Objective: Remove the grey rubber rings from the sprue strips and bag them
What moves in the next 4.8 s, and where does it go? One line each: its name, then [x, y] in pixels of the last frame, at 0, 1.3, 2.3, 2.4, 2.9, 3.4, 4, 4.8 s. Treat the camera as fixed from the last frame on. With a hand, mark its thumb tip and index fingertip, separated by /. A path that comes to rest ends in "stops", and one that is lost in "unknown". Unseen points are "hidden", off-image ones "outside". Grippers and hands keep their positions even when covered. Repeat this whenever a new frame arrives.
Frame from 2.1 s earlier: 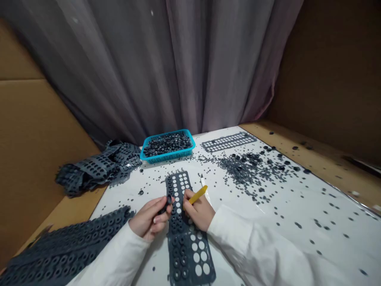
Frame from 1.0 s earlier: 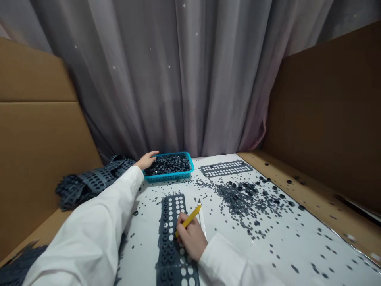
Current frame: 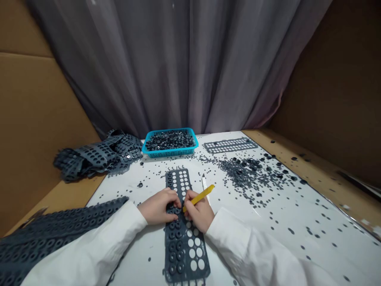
yellow craft knife: [199, 198] [203, 204] [200, 206] [200, 206] [201, 205] [201, 205] [199, 205] [201, 203]
left hand: [174, 217]/[179, 210] [174, 199]/[175, 198] [177, 212]/[180, 212] [177, 205]/[178, 205] [171, 193]/[179, 193] [174, 209]/[182, 199] [180, 222]/[183, 223] [170, 192]/[169, 192]
right hand: [187, 202]/[187, 206] [189, 208]/[189, 212] [187, 209]/[188, 215] [187, 208]/[188, 215] [187, 208]/[188, 215] [187, 207]/[188, 214] [187, 209]/[188, 215] [187, 203]/[186, 207]

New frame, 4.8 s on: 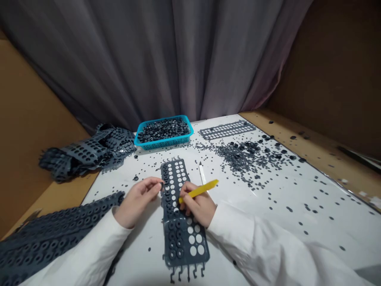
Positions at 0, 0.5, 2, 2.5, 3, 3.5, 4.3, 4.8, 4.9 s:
yellow craft knife: [198, 191] [180, 163] [197, 193] [201, 192] [201, 193] [201, 197] [201, 197] [205, 198] [204, 200]
grey rubber sprue strip: [180, 207] [182, 207] [177, 196] [179, 195] stops
handful of grey rubber rings: hidden [151, 194] [164, 201] [157, 190] [150, 178] [159, 206] stops
left hand: [163, 184]/[163, 184] [153, 185]/[156, 187] [169, 202]/[175, 197] [174, 199]/[176, 205] [165, 179]/[166, 178] [169, 191]/[169, 195] [176, 205]/[178, 213] [169, 195]/[169, 201] [169, 195]/[169, 202]
right hand: [184, 192]/[182, 197] [181, 164]/[178, 160] [186, 196]/[182, 205] [187, 196]/[184, 204] [188, 197]/[183, 205] [188, 201]/[185, 211] [188, 200]/[188, 212] [190, 205]/[187, 216] [190, 206]/[187, 218]

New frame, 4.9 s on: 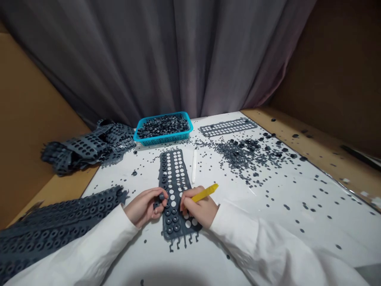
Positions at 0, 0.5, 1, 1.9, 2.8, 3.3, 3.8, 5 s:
handful of grey rubber rings: [158, 201] [166, 207] [164, 209] [158, 214] [161, 210] hidden hidden hidden
left hand: [165, 190]/[166, 197] [175, 213]/[175, 210] [171, 209]/[174, 214] [169, 200]/[166, 209] [169, 200]/[174, 199] [229, 153]/[232, 155] [189, 122]/[192, 122] [171, 227]/[178, 221]
right hand: [186, 201]/[183, 213] [184, 199]/[185, 213] [184, 199]/[185, 212] [186, 208]/[187, 222] [186, 207]/[185, 219] stops

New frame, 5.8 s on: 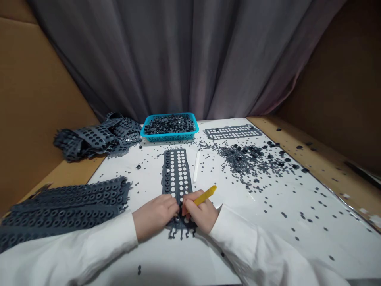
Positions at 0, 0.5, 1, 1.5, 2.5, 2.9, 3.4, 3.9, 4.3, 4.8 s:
yellow craft knife: [201, 199] [206, 199] [204, 206] [204, 206] [203, 206] [204, 205] [201, 224] [234, 173] [203, 201] [202, 216]
handful of grey rubber rings: hidden hidden hidden [164, 201] hidden hidden hidden hidden hidden [155, 210]
left hand: [175, 212]/[176, 216] [173, 196]/[175, 198] [172, 196]/[174, 207] [166, 202]/[169, 199] [176, 217]/[178, 223] [174, 201]/[171, 205] [179, 197]/[180, 207] [158, 194]/[162, 197] [160, 200]/[168, 199] [160, 216]/[165, 222]
right hand: [187, 203]/[186, 216] [190, 207]/[186, 218] [188, 212]/[186, 225] [187, 212]/[187, 227] [188, 211]/[188, 227] [187, 212]/[185, 226] [179, 211]/[195, 204] [225, 160]/[235, 162] [185, 198]/[177, 204] [183, 217]/[182, 227]

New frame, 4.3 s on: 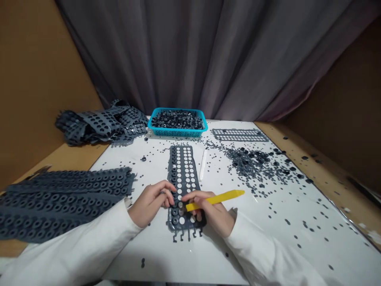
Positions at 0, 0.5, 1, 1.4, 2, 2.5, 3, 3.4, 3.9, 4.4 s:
yellow craft knife: [213, 200] [210, 215] [210, 219] [211, 218] [212, 219] [212, 219] [212, 218] [211, 218] [221, 217] [214, 224]
handful of grey rubber rings: hidden [162, 205] hidden hidden hidden hidden hidden [163, 198] [158, 202] [175, 207]
left hand: [168, 195]/[175, 194] [166, 210]/[172, 217] [175, 223]/[178, 224] [175, 217]/[175, 223] [175, 211]/[173, 215] [170, 212]/[174, 212] [167, 208]/[170, 210] [164, 198]/[169, 198] [174, 202]/[176, 207] [175, 199]/[178, 212]
right hand: [195, 196]/[185, 201] [190, 214]/[189, 224] [190, 215]/[191, 225] [190, 214]/[191, 224] [189, 215]/[190, 224] [190, 215]/[190, 224] [190, 215]/[191, 224] [190, 215]/[191, 224] [198, 198]/[190, 196] [186, 211]/[191, 206]

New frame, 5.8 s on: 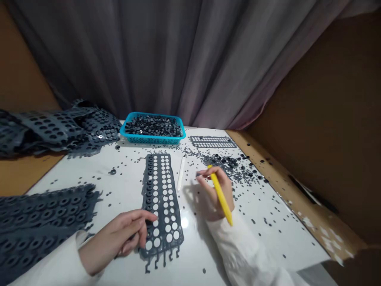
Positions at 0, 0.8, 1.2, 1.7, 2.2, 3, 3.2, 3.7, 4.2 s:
yellow craft knife: [220, 195] [190, 216] [186, 222] [184, 224] [183, 222] [183, 216] [182, 217] [182, 216] [181, 211]
handful of grey rubber rings: hidden hidden hidden hidden [122, 203] [132, 222] [127, 221] hidden hidden
left hand: [150, 213]/[157, 220] [142, 238]/[147, 234] [145, 236]/[154, 229] [148, 239]/[151, 240] [143, 203]/[142, 208] [129, 217]/[134, 214] [145, 216]/[140, 225] [145, 226]/[152, 226] [147, 227]/[149, 230]
right hand: [201, 179]/[209, 179] [173, 224]/[165, 227] [167, 227]/[164, 235] [165, 226]/[167, 238] [165, 225]/[164, 237] [164, 220]/[160, 227] [163, 219]/[164, 230] [164, 218]/[165, 229] [163, 214]/[166, 226]

